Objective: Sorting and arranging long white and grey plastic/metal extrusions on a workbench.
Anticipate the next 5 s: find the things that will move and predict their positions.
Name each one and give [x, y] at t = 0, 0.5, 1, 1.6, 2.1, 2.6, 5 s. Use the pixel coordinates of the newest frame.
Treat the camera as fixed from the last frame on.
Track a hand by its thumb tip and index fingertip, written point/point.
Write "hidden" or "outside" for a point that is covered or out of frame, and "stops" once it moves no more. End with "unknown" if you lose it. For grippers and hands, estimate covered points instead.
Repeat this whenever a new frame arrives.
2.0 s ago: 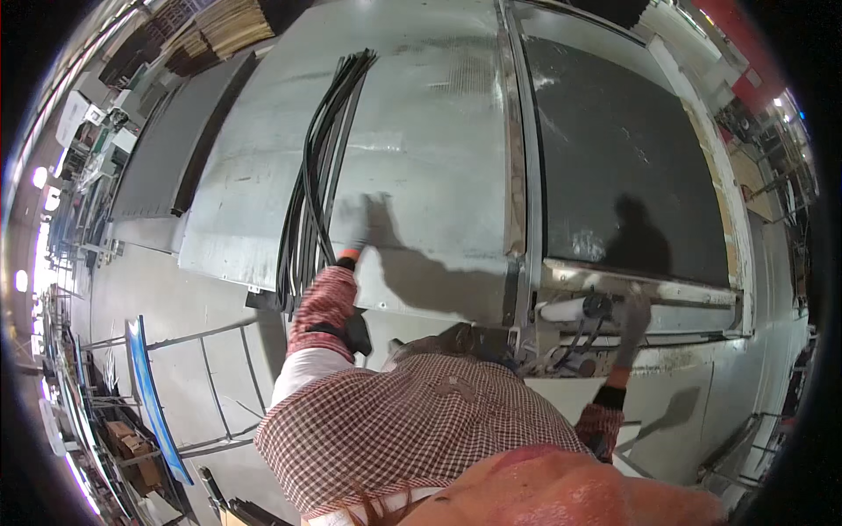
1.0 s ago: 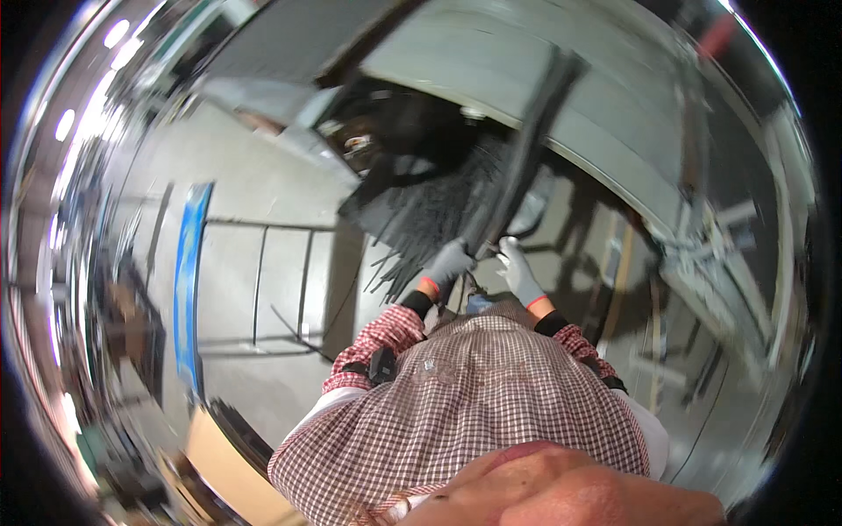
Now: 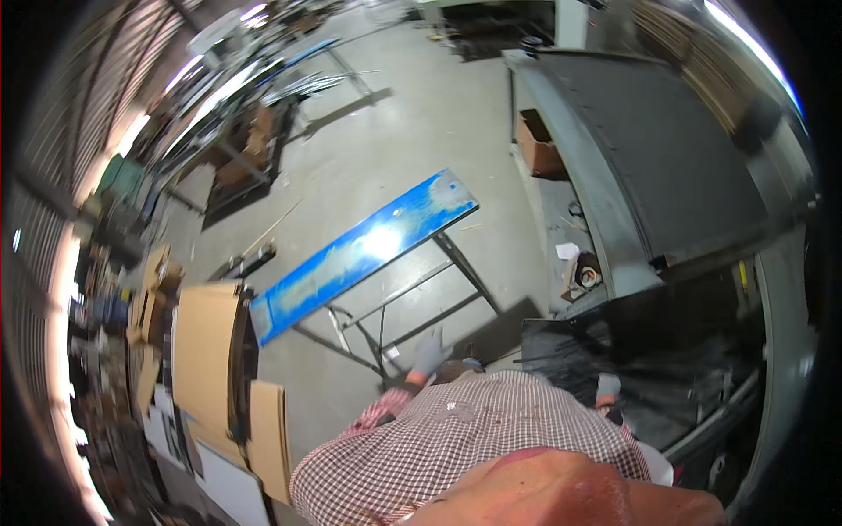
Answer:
roll of tape: hidden hidden hidden hidden [254, 80] [254, 80] [284, 120]
left hand: [450, 348]/[439, 327] [429, 207]/[429, 198] [402, 257]/[399, 261] [404, 124]/[406, 129] [315, 175]/[313, 180] [261, 139]/[261, 144] [253, 85]/[252, 86]
right hand: [600, 383]/[602, 385] [503, 216]/[507, 220] [472, 182]/[474, 184] [472, 155]/[472, 156] [352, 66]/[356, 67] [251, 71]/[251, 72] [256, 81]/[251, 73]

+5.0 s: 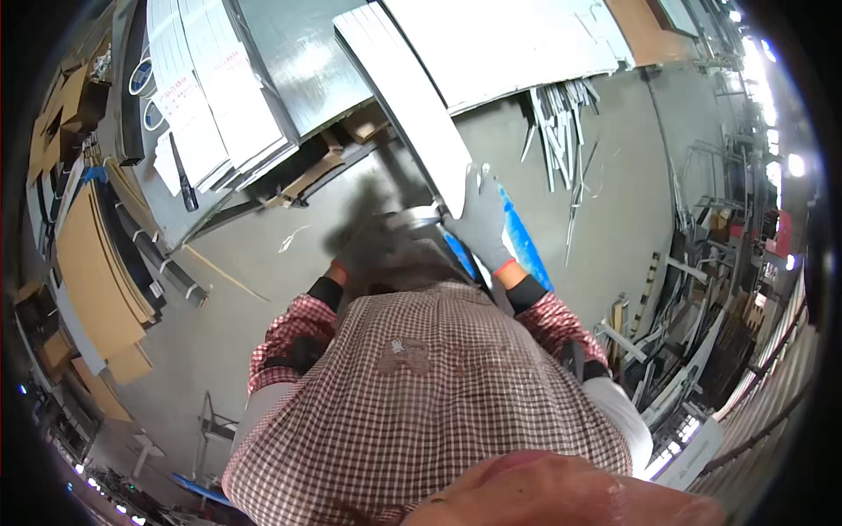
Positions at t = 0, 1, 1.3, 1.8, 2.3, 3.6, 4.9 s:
roll of tape: [418, 217] [491, 176] [471, 185] [435, 202] [399, 219] [492, 323] hidden
bundle of long white strips: [432, 138] [443, 176] [477, 236] [488, 248] [465, 254] [483, 255] [382, 397]
left hand: [434, 185]/[433, 179] [462, 212]/[424, 184] [432, 185]/[386, 157] [418, 195]/[411, 169] [396, 224]/[399, 212] [473, 265]/[509, 246] [415, 429]/[417, 420]
right hand: [448, 206]/[477, 166] [483, 177]/[479, 176] [484, 166]/[472, 159] [469, 167]/[462, 160] [430, 215]/[456, 166] [534, 316]/[514, 299] [392, 414]/[407, 357]

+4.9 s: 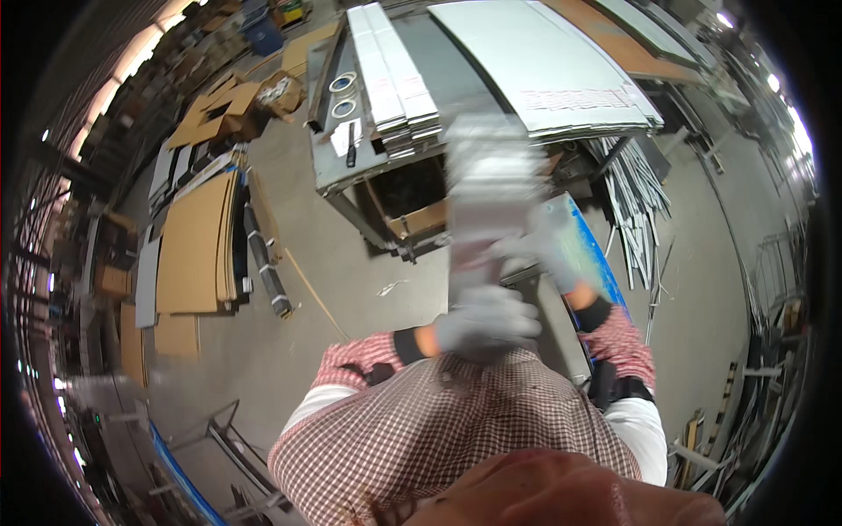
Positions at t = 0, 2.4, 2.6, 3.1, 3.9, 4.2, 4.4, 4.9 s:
roll of tape: hidden [554, 202] [561, 185] [559, 176] [558, 167] [574, 159] [531, 151] [545, 144]
bundle of long white strips: [487, 237] [380, 76] stops
bundle of long white strips: [484, 55] [454, 79] [456, 75] [496, 108] [501, 112] [494, 106] [483, 96] [483, 96]
left hand: [506, 342]/[509, 333] [479, 117]/[459, 130] [476, 113]/[467, 121] [536, 189]/[526, 189] [521, 170]/[518, 182] [519, 169]/[484, 146] [531, 175]/[514, 143] [512, 176]/[500, 160]
right hand: [494, 248]/[507, 215] [546, 200]/[556, 207] [549, 189]/[561, 195] [548, 180]/[553, 183] [555, 162]/[560, 171] [578, 159]/[575, 155] [550, 164]/[536, 159] [556, 151]/[533, 131]

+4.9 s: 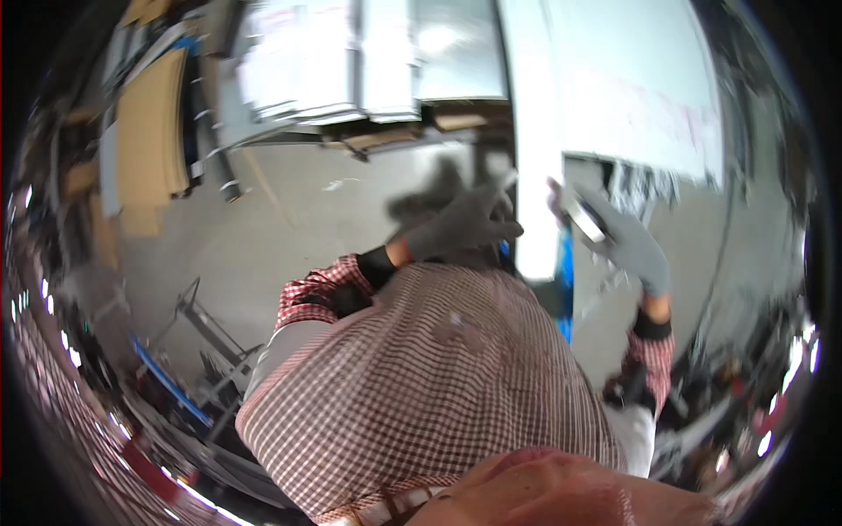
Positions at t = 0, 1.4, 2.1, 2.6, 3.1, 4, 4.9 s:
roll of tape: [581, 217] [466, 185] [557, 178] [568, 201] [557, 194] [539, 183] [570, 189]
bundle of long white strips: [533, 92] [527, 97] [527, 96] [527, 125] [520, 144] [513, 143] [551, 170]
left hand: [513, 230]/[510, 183] [466, 193]/[475, 180] [552, 207]/[542, 197] [531, 210]/[512, 165] [496, 170]/[501, 163] [538, 192]/[534, 175] [551, 200]/[515, 164]
right hand: [588, 236]/[578, 183] [507, 203]/[548, 168] [567, 187]/[569, 189] [567, 223]/[554, 206] [535, 175]/[530, 160] [548, 194]/[549, 178] [570, 207]/[568, 205]

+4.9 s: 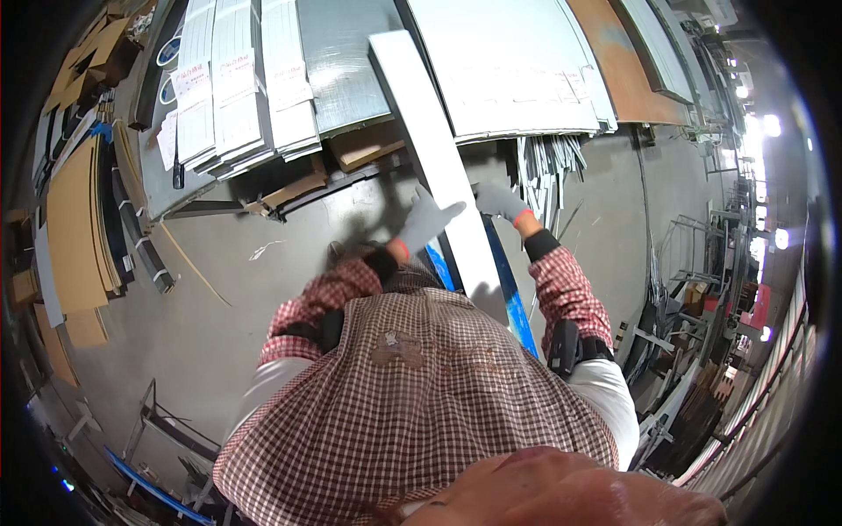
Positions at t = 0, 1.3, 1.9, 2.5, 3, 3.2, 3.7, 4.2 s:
roll of tape: [476, 193] [471, 206] [471, 173] [453, 204] [469, 199] [475, 198] [487, 194] [506, 192]
bundle of long white strips: [447, 184] [431, 196] [447, 198] [471, 275] [478, 279] [477, 276] stops
left hand: [458, 212]/[416, 191] [459, 212]/[456, 199] [429, 168]/[425, 161] [435, 239]/[410, 204] [430, 242]/[429, 234] [424, 233]/[416, 229] [466, 205]/[466, 197] [473, 210]/[473, 201]
right hand: [483, 210]/[480, 209] [482, 214]/[490, 191] [469, 178]/[469, 177] [470, 227]/[452, 224] [448, 210]/[445, 206] [449, 205]/[467, 179] [481, 207]/[487, 185] [504, 200]/[504, 199]

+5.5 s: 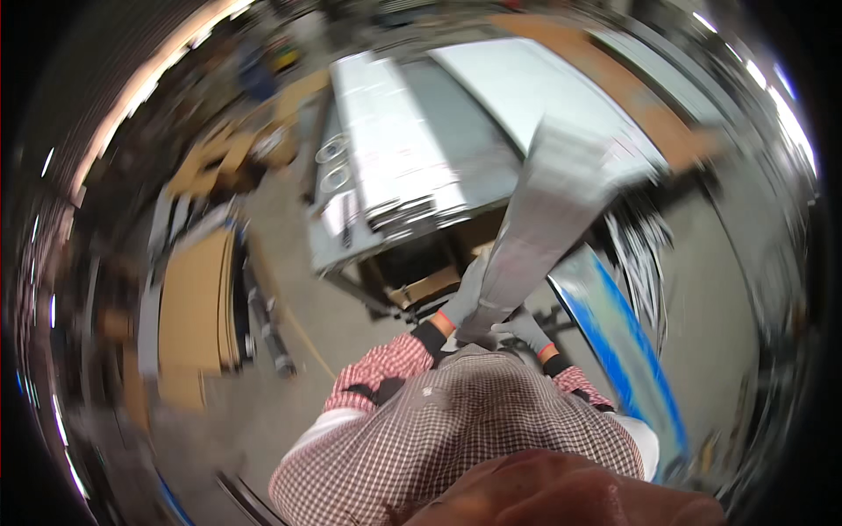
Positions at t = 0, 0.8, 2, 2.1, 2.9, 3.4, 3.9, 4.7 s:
roll of tape: hidden hidden [519, 276] [494, 265] [609, 232] [596, 234] [608, 233] [593, 202]
bundle of long white strips: [529, 237] [512, 139] [452, 98] [448, 94] [508, 31] stops
bundle of long white strips: [493, 95] [493, 95] [493, 95] [493, 95] [493, 95] [515, 80] [564, 115] [578, 82]
left hand: [477, 255]/[493, 253] [572, 259]/[565, 223] [435, 99]/[412, 95] [466, 120]/[458, 101] [549, 166]/[542, 162] [532, 132]/[520, 132] [581, 197]/[568, 187] [588, 200]/[590, 191]
right hand: [494, 323]/[511, 286] [539, 100]/[526, 94] [521, 272]/[519, 258] [495, 258]/[492, 249] [605, 233]/[611, 234] [585, 236]/[593, 237] [600, 234]/[604, 236] [599, 212]/[590, 207]

